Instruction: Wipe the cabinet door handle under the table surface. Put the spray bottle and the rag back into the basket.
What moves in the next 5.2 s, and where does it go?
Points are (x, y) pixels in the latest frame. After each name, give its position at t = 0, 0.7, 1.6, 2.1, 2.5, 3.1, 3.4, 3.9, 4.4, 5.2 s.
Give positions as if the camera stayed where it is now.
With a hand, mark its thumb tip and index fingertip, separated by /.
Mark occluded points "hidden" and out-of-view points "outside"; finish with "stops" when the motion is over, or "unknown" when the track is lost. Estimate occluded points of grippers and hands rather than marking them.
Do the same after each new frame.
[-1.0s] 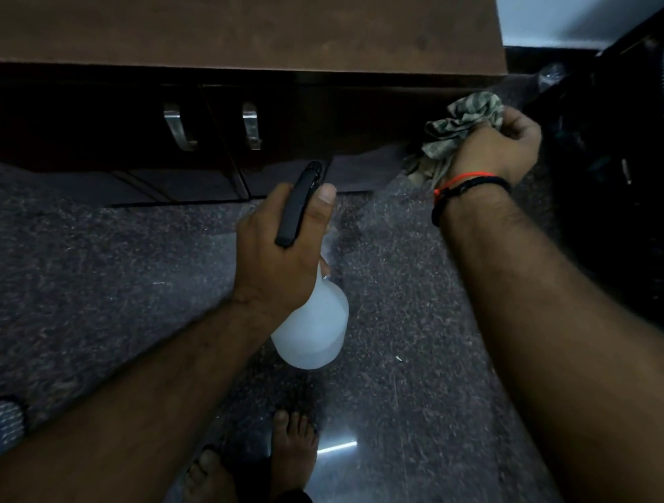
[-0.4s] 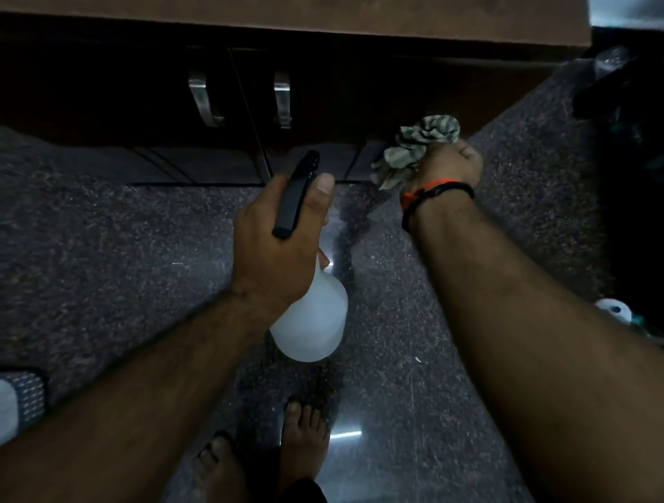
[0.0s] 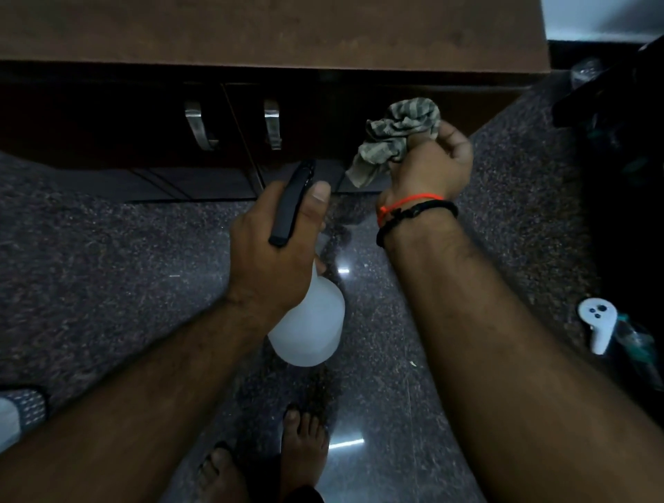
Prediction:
white spray bottle with black trigger: (305, 288) (346, 293) (240, 283) (122, 317) outside outside hidden hidden outside outside
green checked rag: (394, 135) (487, 122) (326, 143) (224, 118) outside hidden hidden hidden outside outside
left hand: (315, 187)/(308, 210) (376, 187)/(358, 213) (233, 171)/(245, 202) (63, 190)/(124, 219) outside unknown
right hand: (405, 141)/(427, 126) (506, 123)/(532, 110) (338, 150)/(353, 133) (258, 135)/(235, 104) (73, 151)/(22, 135) unknown

